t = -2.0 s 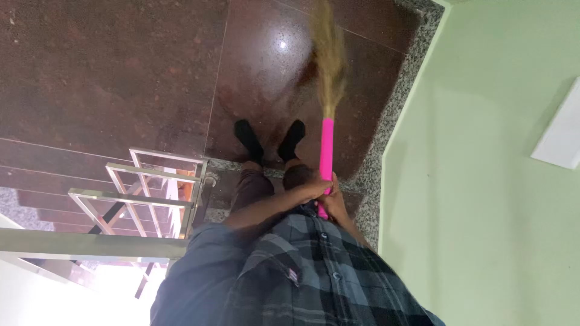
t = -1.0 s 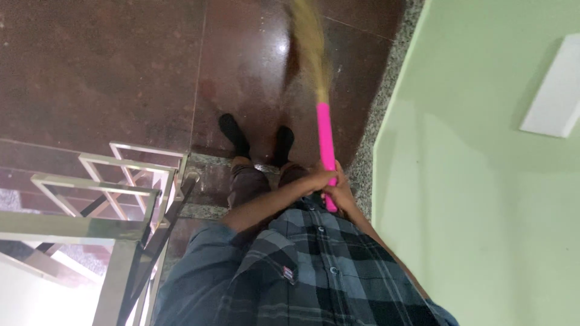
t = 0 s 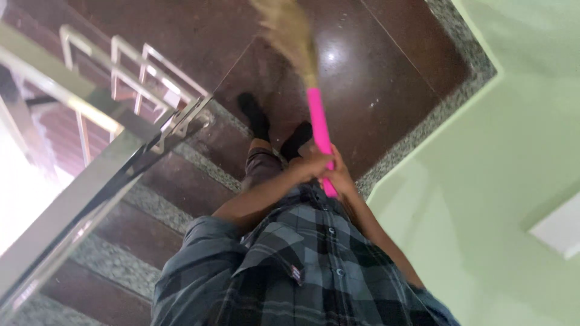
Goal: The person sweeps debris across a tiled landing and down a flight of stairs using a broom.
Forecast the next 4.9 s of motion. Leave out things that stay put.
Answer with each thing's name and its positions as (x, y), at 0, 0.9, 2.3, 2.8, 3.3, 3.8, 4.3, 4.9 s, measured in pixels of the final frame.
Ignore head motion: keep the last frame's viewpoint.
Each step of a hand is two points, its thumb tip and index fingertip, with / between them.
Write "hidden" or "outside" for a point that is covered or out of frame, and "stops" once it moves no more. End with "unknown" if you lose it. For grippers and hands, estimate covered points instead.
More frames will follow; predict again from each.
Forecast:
grass broom with pink handle: (314, 91) (250, 76) (288, 52) (358, 169) (337, 152) (317, 105) (326, 115) (321, 108)
left hand: (332, 156)/(327, 153) (291, 122)/(291, 124) (375, 46)/(380, 45) (386, 132)/(388, 121) (378, 116)/(384, 109) (389, 81)/(383, 80) (380, 88)/(389, 86) (390, 87)/(384, 83)
right hand: (321, 175)/(329, 143) (282, 141)/(284, 112) (397, 72)/(358, 45) (414, 139)/(383, 147) (399, 128)/(369, 125) (408, 110)/(371, 98) (398, 109)/(371, 100) (414, 113)/(378, 94)

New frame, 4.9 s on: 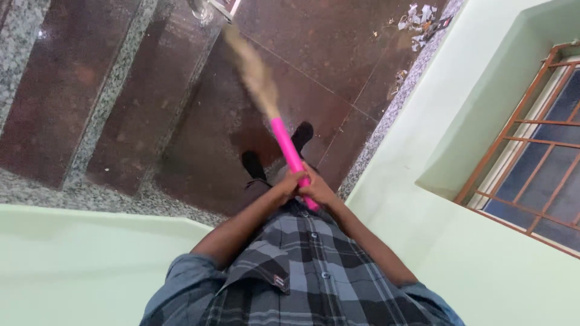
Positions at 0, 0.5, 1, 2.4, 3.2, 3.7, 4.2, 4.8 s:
grass broom with pink handle: (275, 120) (284, 92) (295, 78) (337, 16) (324, 29) (346, 26) (330, 53) (310, 150)
left hand: (306, 171)/(305, 167) (310, 130)/(312, 139) (327, 127)/(328, 129) (343, 66)/(340, 78) (337, 74)/(335, 87) (336, 91)/(335, 105) (324, 98)/(320, 109) (259, 191)/(253, 195)
right hand: (300, 192)/(303, 161) (303, 145)/(303, 125) (332, 141)/(326, 115) (324, 76)/(327, 64) (321, 80)/(331, 71) (323, 98)/(341, 86) (306, 103)/(321, 96) (243, 180)/(256, 178)

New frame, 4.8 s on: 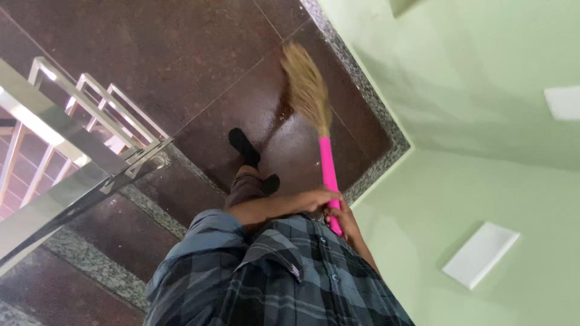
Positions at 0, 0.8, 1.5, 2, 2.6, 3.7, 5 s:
grass broom with pink handle: (324, 138) (297, 133) (341, 168) (310, 100) (350, 188) (388, 142) (331, 57)
left hand: (340, 196)/(341, 202) (307, 178)/(308, 187) (325, 197)/(322, 205) (299, 150)/(295, 157) (321, 205)/(314, 207) (367, 170)/(362, 175) (327, 99)/(326, 106)
right hand: (328, 210)/(330, 197) (297, 189)/(300, 175) (306, 192)/(313, 188) (287, 157)/(301, 148) (311, 192)/(314, 189) (355, 163)/(355, 159) (309, 100)/(307, 99)

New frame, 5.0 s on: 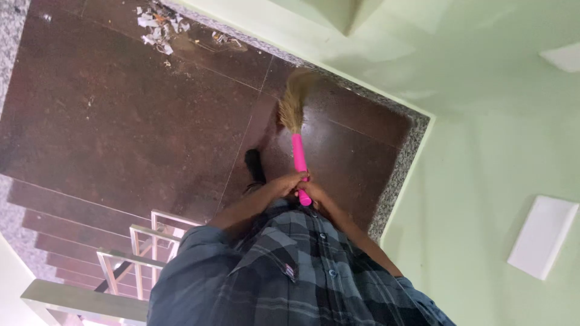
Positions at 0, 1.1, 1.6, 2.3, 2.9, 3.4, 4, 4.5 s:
grass broom with pink handle: (296, 135) (217, 100) (213, 92) (311, 161) (266, 161) (270, 169) (230, 146) (216, 152)
left hand: (311, 174)/(313, 180) (237, 134)/(243, 136) (251, 148)/(256, 148) (334, 199)/(339, 204) (309, 196)/(313, 200) (304, 192)/(309, 196) (282, 186)/(289, 190) (261, 176)/(269, 179)
right hand: (295, 184)/(293, 181) (226, 147)/(225, 137) (248, 167)/(245, 140) (326, 212)/(326, 193) (309, 212)/(304, 189) (293, 207)/(289, 200) (282, 201)/(278, 183) (263, 190)/(256, 178)

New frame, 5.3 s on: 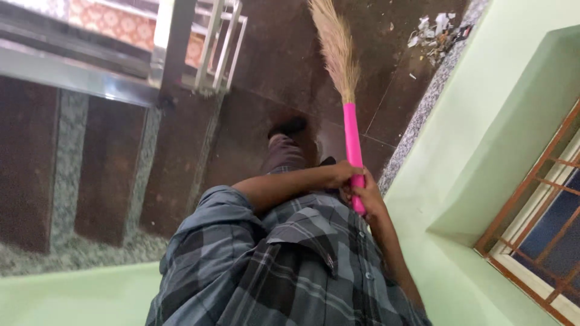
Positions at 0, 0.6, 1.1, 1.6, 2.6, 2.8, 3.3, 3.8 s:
grass broom with pink handle: (349, 104) (321, 152) (387, 103) (298, 127) (342, 114) (305, 127) (311, 54) (329, 108)
left hand: (364, 168)/(366, 173) (350, 187)/(354, 192) (395, 167)/(393, 166) (334, 160)/(340, 168) (374, 176)/(376, 175) (343, 168)/(348, 173) (334, 104)/(333, 107) (359, 164)/(359, 164)
right hand: (351, 187)/(353, 166) (353, 207)/(347, 189) (382, 184)/(392, 156) (336, 179)/(331, 154) (372, 195)/(371, 162) (347, 186)/(341, 159) (330, 119)/(335, 92) (354, 179)/(358, 151)

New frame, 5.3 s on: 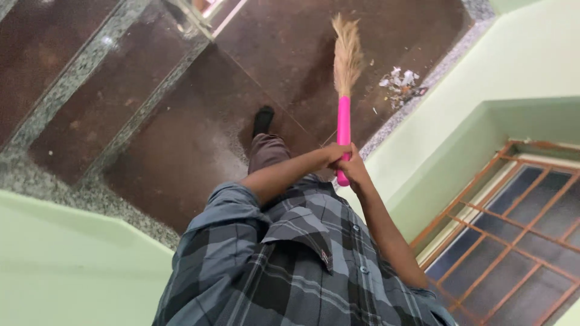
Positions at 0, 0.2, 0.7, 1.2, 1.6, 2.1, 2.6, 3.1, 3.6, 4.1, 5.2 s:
grass broom with pink handle: (344, 98) (331, 110) (317, 111) (302, 97) (294, 74) (316, 22) (314, 11) outside outside outside (372, 4)
left hand: (351, 145)/(350, 155) (348, 162)/(349, 168) (338, 153)/(338, 161) (330, 140)/(333, 150) (318, 115)/(321, 125) (327, 90)/(327, 98) (327, 65)/(325, 77) (332, 59)/(328, 70) (360, 29)/(354, 41) (377, 56)/(372, 70) (341, 55)/(334, 63)
right hand: (333, 164)/(337, 146) (337, 182)/(339, 160) (326, 168)/(326, 153) (325, 160)/(321, 141) (311, 126)/(309, 112) (324, 87)/(333, 67) (318, 71)/(326, 56) (323, 63)/(333, 46) (352, 31)/(361, 24) (377, 55)/(378, 47) (338, 34)/(353, 37)

